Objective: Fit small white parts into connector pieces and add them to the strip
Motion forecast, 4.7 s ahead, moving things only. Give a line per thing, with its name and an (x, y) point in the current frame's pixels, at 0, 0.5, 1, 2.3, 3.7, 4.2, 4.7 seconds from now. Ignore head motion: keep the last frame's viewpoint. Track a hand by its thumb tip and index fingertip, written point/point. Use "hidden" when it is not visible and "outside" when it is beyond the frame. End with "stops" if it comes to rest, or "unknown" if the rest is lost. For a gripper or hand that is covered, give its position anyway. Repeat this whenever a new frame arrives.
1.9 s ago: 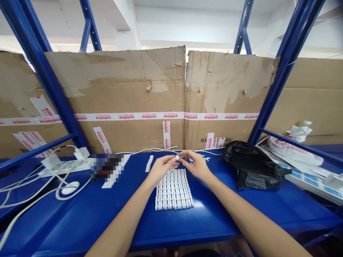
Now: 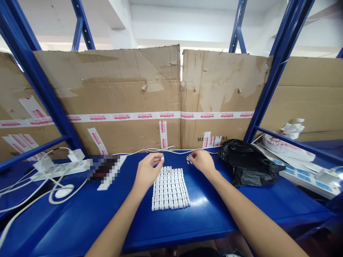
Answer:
white connector piece: (162, 158) (142, 174) (143, 172) (142, 172) (142, 172) (142, 172) hidden
white connector piece: hidden hidden hidden (173, 159) (175, 162) (173, 161) (165, 158)
left hand: (164, 161)/(163, 158) (143, 174)/(140, 169) (140, 172)/(138, 161) (174, 160)/(175, 159) (175, 161)/(174, 159) (175, 163)/(176, 161) (168, 162)/(167, 156)
right hand: (192, 157)/(191, 159) (183, 160)/(185, 164) (178, 162)/(174, 163) (175, 162)/(173, 151) (190, 154)/(187, 153) (176, 162)/(172, 159) (193, 155)/(191, 155)

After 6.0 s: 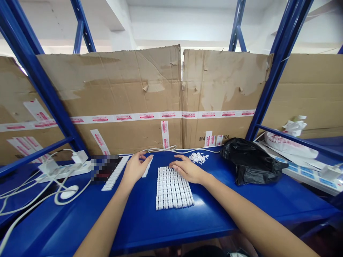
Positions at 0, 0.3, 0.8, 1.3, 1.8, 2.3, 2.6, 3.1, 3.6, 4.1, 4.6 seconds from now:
white connector piece: hidden hidden (174, 158) (176, 158) (177, 160) (176, 159) (175, 160) (175, 159) (176, 160) (176, 161) (164, 164)
left hand: (152, 155)/(147, 154) (167, 149)/(167, 149) (175, 159)/(176, 154) (174, 158)/(174, 156) (175, 160)/(174, 157) (175, 160)/(174, 158) (177, 162)/(176, 159) (178, 163)/(177, 153) (179, 162)/(178, 154) (177, 163)/(180, 160) (164, 166)/(164, 162)
right hand: (176, 167)/(170, 167) (180, 163)/(176, 160) (178, 160)/(175, 155) (180, 159)/(176, 159) (184, 156)/(180, 154) (179, 159)/(175, 160) (194, 152)/(192, 153) (179, 160)/(176, 158) (182, 157)/(182, 155) (180, 162)/(179, 160) (197, 153)/(196, 154)

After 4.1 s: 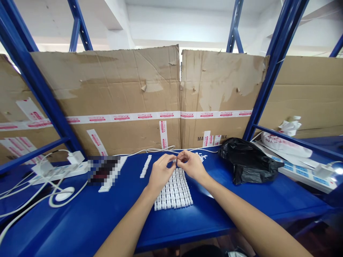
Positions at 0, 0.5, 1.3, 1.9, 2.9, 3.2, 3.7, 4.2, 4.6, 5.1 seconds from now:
white connector piece: (175, 161) (162, 165) (140, 180) hidden (139, 180) (139, 180) (139, 180) hidden hidden hidden
left hand: (176, 163)/(179, 160) (163, 167)/(162, 162) (140, 177)/(137, 173) (163, 148)/(163, 147) (172, 160)/(173, 153) (172, 160)/(173, 156) (171, 161)/(175, 160) (167, 157)/(167, 153) (171, 161)/(174, 158) (171, 162)/(175, 159)
right hand: (179, 162)/(177, 160) (196, 153)/(194, 154) (180, 161)/(176, 161) (177, 162)/(174, 160) (173, 159)/(172, 153) (173, 158)/(173, 154) (175, 161)/(173, 159) (194, 152)/(193, 153) (174, 159)/(172, 157) (174, 161)/(172, 158)

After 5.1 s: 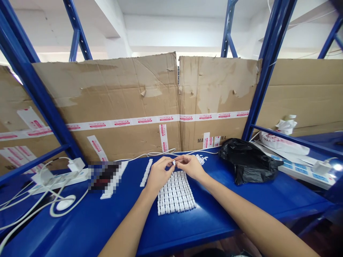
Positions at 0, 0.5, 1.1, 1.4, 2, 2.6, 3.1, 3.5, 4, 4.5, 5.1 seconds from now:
white connector piece: (174, 163) (173, 163) (159, 156) (148, 169) (141, 189) stops
left hand: (173, 165)/(176, 162) (173, 165)/(175, 164) (162, 159)/(161, 157) (151, 171)/(149, 167) (144, 189)/(141, 184) (141, 190)/(142, 190) (138, 175)/(139, 170) (163, 149)/(166, 148) (173, 164)/(176, 158) (172, 164)/(175, 162) (172, 162)/(173, 158)
right hand: (176, 164)/(174, 161) (175, 165)/(174, 162) (189, 156)/(187, 153) (196, 156)/(195, 155) (188, 159)/(187, 160) (184, 163)/(182, 163) (175, 171)/(163, 169) (177, 165)/(173, 161) (175, 163)/(174, 157) (174, 163)/(173, 159) (192, 153)/(192, 154)

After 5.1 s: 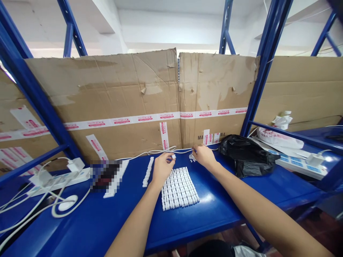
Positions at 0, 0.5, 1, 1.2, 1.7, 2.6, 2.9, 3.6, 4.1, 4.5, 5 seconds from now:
white connector piece: (174, 156) (176, 158) (152, 172) (141, 188) (143, 192) hidden hidden (143, 189) (143, 189) (143, 189) hidden
left hand: (174, 159)/(175, 155) (175, 160)/(179, 157) (153, 174)/(153, 170) (142, 190)/(143, 185) (144, 190)/(141, 181) (166, 143)/(168, 141) (168, 152)/(170, 150) (174, 159)/(177, 154) (176, 159)/(177, 157) (175, 157)/(175, 151) (178, 155)/(178, 153)
right hand: (193, 150)/(193, 151) (178, 158)/(175, 156) (191, 152)/(191, 151) (184, 155)/(183, 151) (180, 160)/(178, 157) (179, 161)/(176, 159) (179, 160)/(176, 157) (176, 157)/(176, 152) (183, 155)/(183, 154) (195, 150)/(193, 152) (179, 157)/(173, 153)

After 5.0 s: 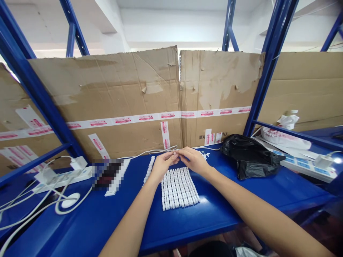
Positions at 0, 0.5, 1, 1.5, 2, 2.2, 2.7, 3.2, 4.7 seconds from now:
strip of white connectors: (148, 171) (148, 171) (148, 171) (148, 171) (137, 175) (135, 175) (116, 182) (106, 181) (106, 181)
white connector piece: (176, 153) (179, 158) (143, 186) (143, 194) (142, 193) (143, 191) (124, 197) (116, 196) (116, 194)
left hand: (178, 155)/(179, 153) (179, 158)/(179, 156) (146, 187)/(147, 182) (144, 194)/(140, 187) (142, 193)/(141, 180) (142, 193)/(142, 181) (122, 197)/(120, 182) (115, 197)/(111, 183) (113, 196)/(109, 184)
right hand: (180, 157)/(174, 153) (189, 148)/(186, 148) (191, 155)/(189, 156) (174, 161)/(171, 160) (156, 172)/(149, 155) (153, 173)/(147, 156) (138, 176)/(133, 161) (132, 175)/(128, 164) (131, 161)/(129, 160)

